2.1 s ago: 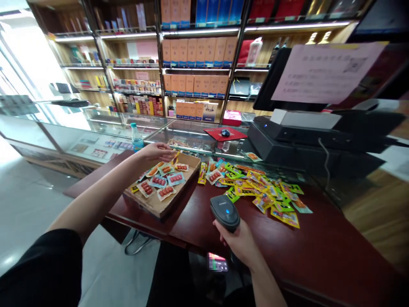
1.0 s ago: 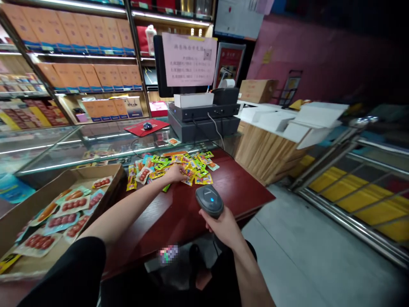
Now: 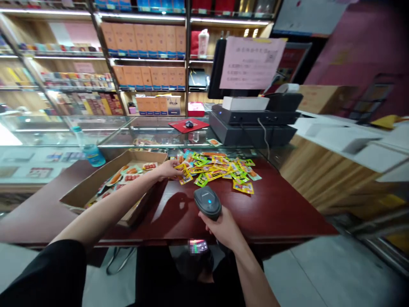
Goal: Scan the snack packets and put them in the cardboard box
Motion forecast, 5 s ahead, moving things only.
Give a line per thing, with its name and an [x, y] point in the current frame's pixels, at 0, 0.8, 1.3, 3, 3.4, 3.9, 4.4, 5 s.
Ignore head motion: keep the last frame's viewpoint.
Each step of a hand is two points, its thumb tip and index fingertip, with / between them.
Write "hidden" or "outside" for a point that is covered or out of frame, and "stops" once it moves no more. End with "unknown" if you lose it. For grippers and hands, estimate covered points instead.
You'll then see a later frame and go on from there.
gray handheld barcode scanner: [208, 203] [194, 201] [184, 201] [262, 214] [221, 206] [196, 203] [201, 204] [185, 205]
small yellow snack packet: [184, 174] [168, 171] [96, 189] hidden hidden hidden hidden hidden
small yellow snack packet: [243, 187] [243, 187] [243, 187] hidden [193, 186] [173, 181] [175, 181] [99, 188]
left hand: [187, 176]/[182, 169] [173, 173]/[167, 167] [118, 163]/[113, 162] unknown
right hand: [199, 212]/[202, 213] [185, 212]/[190, 213] [176, 213]/[182, 214] [253, 221]/[253, 226] [214, 215]/[215, 216] [188, 214]/[191, 214] [192, 215]/[197, 216] [177, 219]/[182, 221]

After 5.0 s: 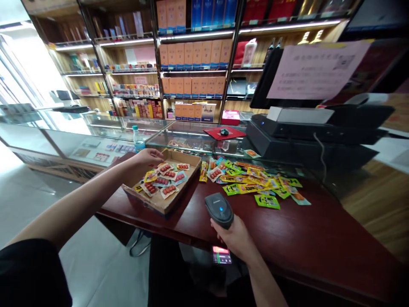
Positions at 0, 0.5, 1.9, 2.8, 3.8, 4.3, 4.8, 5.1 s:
gray handheld barcode scanner: [219, 210] [251, 216] [258, 216] [226, 206] [246, 207] [293, 222] [298, 222] [273, 210]
green snack packet: [267, 201] [267, 201] [230, 185] [207, 178] [167, 186] hidden hidden hidden
small yellow snack packet: hidden hidden hidden hidden hidden hidden [270, 178] [244, 181]
left hand: [168, 163]/[163, 158] [216, 177]/[211, 172] [230, 189]/[229, 182] [204, 181]/[207, 175] [204, 168]/[202, 165] [255, 178]/[253, 174] unknown
right hand: [211, 220]/[214, 224] [242, 225]/[242, 224] [248, 223]/[248, 222] [217, 214]/[220, 213] [236, 213]/[238, 215] [281, 223]/[281, 227] [286, 222]/[284, 223] [264, 215]/[263, 214]

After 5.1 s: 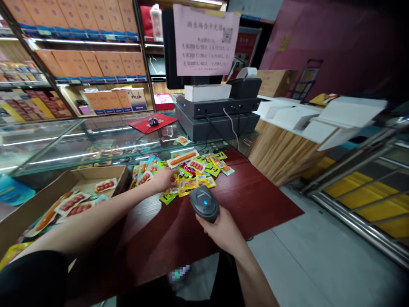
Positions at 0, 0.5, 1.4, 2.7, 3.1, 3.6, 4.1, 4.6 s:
gray handheld barcode scanner: [204, 203] [150, 221] [142, 227] [174, 210] [174, 211] [153, 215] [155, 215] [155, 218]
small yellow snack packet: [174, 180] [103, 202] [116, 200] [8, 263] stops
small yellow snack packet: hidden hidden hidden [146, 184] [138, 181] [104, 196] [110, 199] [109, 201]
left hand: [177, 183]/[178, 174] [122, 190]/[125, 185] [122, 194]/[128, 187] [151, 192]/[149, 181] [142, 189]/[141, 181] [118, 192]/[116, 187] [123, 197]/[118, 191] [122, 198]/[118, 191]
right hand: [197, 214]/[197, 210] [141, 240]/[145, 232] [133, 247]/[136, 239] [166, 225]/[169, 218] [164, 226]/[168, 220] [140, 235]/[146, 227] stops

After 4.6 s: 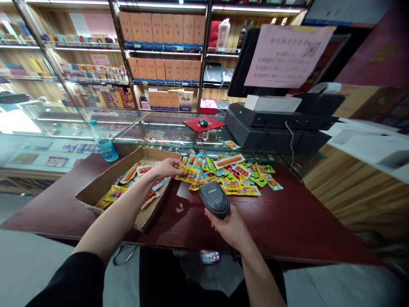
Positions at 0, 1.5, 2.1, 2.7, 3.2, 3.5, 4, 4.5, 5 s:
gray handheld barcode scanner: [215, 200] [245, 207] [245, 207] [244, 205] [241, 203] [241, 204] [244, 206] [232, 201] [247, 206]
small yellow snack packet: [188, 174] [118, 194] stops
long yellow sausage snack packet: [211, 179] [211, 179] [208, 180] [217, 175] [216, 176] [215, 175] [202, 159] [139, 178] [139, 178]
left hand: [189, 176]/[183, 171] [206, 183]/[205, 177] [204, 181]/[202, 176] [207, 173]/[204, 170] [205, 173]/[203, 170] [204, 172]/[202, 169] [193, 161]/[191, 157] [145, 152]/[141, 154] [200, 176]/[196, 173]
right hand: [204, 209]/[205, 207] [235, 215]/[234, 212] [234, 215]/[235, 217] [233, 212]/[234, 215] [231, 211]/[231, 209] [232, 212]/[232, 212] [233, 213]/[234, 214] [222, 211]/[223, 212] [236, 214]/[238, 217]

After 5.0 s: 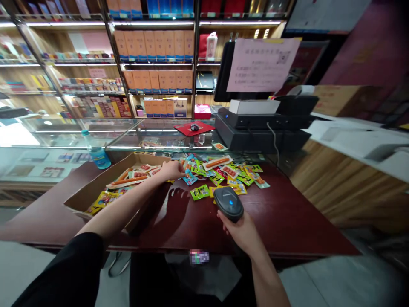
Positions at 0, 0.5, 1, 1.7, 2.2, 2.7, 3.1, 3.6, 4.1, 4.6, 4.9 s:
gray handheld barcode scanner: [228, 203] [232, 205] [223, 207] [222, 207] [220, 205] [209, 202] [222, 204] [244, 206] [246, 208] [222, 210] [219, 210]
green snack packet: [200, 192] [202, 193] [198, 178] [198, 177] [187, 164] hidden hidden hidden hidden hidden hidden
small yellow snack packet: [213, 192] [213, 192] [213, 192] [213, 192] [213, 192] [213, 192] [213, 192] [213, 192] [225, 196] [204, 182] [204, 180]
left hand: [187, 178]/[184, 175] [197, 197]/[194, 192] [199, 178]/[194, 174] [197, 178]/[194, 173] [186, 166]/[182, 162] [139, 155]/[136, 157] [185, 161]/[180, 162] [222, 192]/[214, 188] [223, 200]/[217, 189] [208, 183]/[203, 176] [208, 180]/[202, 173]
right hand: [218, 211]/[221, 214] [222, 213]/[224, 216] [214, 216]/[215, 213] [214, 216]/[215, 215] [210, 214]/[214, 214] [200, 212]/[204, 213] [213, 214]/[216, 212] [233, 214]/[236, 217] [235, 215]/[237, 220] [213, 219]/[216, 221] [210, 218]/[213, 218]

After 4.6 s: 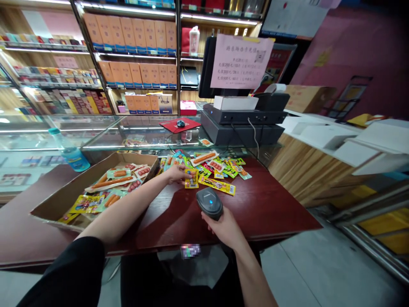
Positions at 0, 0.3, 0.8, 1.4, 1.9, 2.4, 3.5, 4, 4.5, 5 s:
gray handheld barcode scanner: [210, 203] [207, 203] [208, 202] [199, 200] [207, 201] [236, 205] [225, 204] [227, 204] [208, 200] [196, 199]
small yellow snack packet: [191, 177] [191, 175] [190, 174] [127, 160] [106, 182] [85, 204] [85, 204] [85, 204] hidden hidden
long yellow sausage snack packet: [217, 184] [217, 184] [217, 184] [217, 184] [217, 184] [217, 184] [196, 179] [196, 179] [153, 163] [109, 188]
left hand: [196, 179]/[190, 172] [196, 175]/[190, 168] [196, 174]/[190, 168] [135, 160]/[130, 159] [165, 164]/[160, 163] [211, 182]/[208, 178] [188, 184]/[187, 177] [189, 184]/[187, 177] [147, 172]/[145, 166] [115, 174]/[112, 171]
right hand: [202, 212]/[204, 214] [199, 212]/[201, 212] [200, 212]/[202, 212] [191, 212]/[195, 213] [200, 211]/[202, 210] [227, 213]/[229, 215] [217, 213]/[219, 214] [218, 213]/[221, 214] [199, 211]/[203, 213] [188, 210]/[192, 212]

